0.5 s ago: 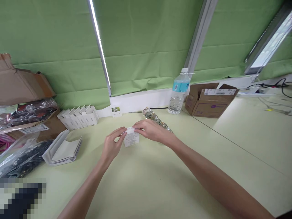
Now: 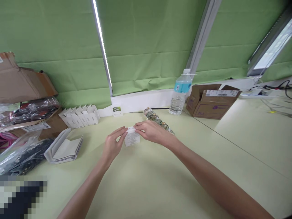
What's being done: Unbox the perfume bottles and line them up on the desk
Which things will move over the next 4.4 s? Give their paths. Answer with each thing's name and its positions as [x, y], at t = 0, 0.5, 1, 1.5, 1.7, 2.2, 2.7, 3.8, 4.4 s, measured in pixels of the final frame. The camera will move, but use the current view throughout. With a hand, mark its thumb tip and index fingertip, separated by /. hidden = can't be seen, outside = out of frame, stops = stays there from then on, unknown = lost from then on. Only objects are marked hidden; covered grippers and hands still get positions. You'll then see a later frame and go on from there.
small white perfume box with red picture: [132, 136] [131, 136] [130, 134] [129, 134] [128, 135] [128, 134] [128, 116] [125, 109] [124, 110]
left hand: [126, 134]/[129, 130] [126, 138]/[129, 131] [127, 135]/[123, 128] [127, 140]/[123, 130] [127, 141]/[124, 132] [124, 139]/[123, 134] [122, 138]/[123, 140] stops
right hand: [137, 131]/[138, 135] [135, 132]/[135, 131] [133, 143]/[139, 146] [132, 140]/[133, 136] [134, 138]/[130, 133] [132, 137]/[133, 133] [130, 118]/[132, 115] [128, 112]/[130, 112] [128, 113]/[129, 115]

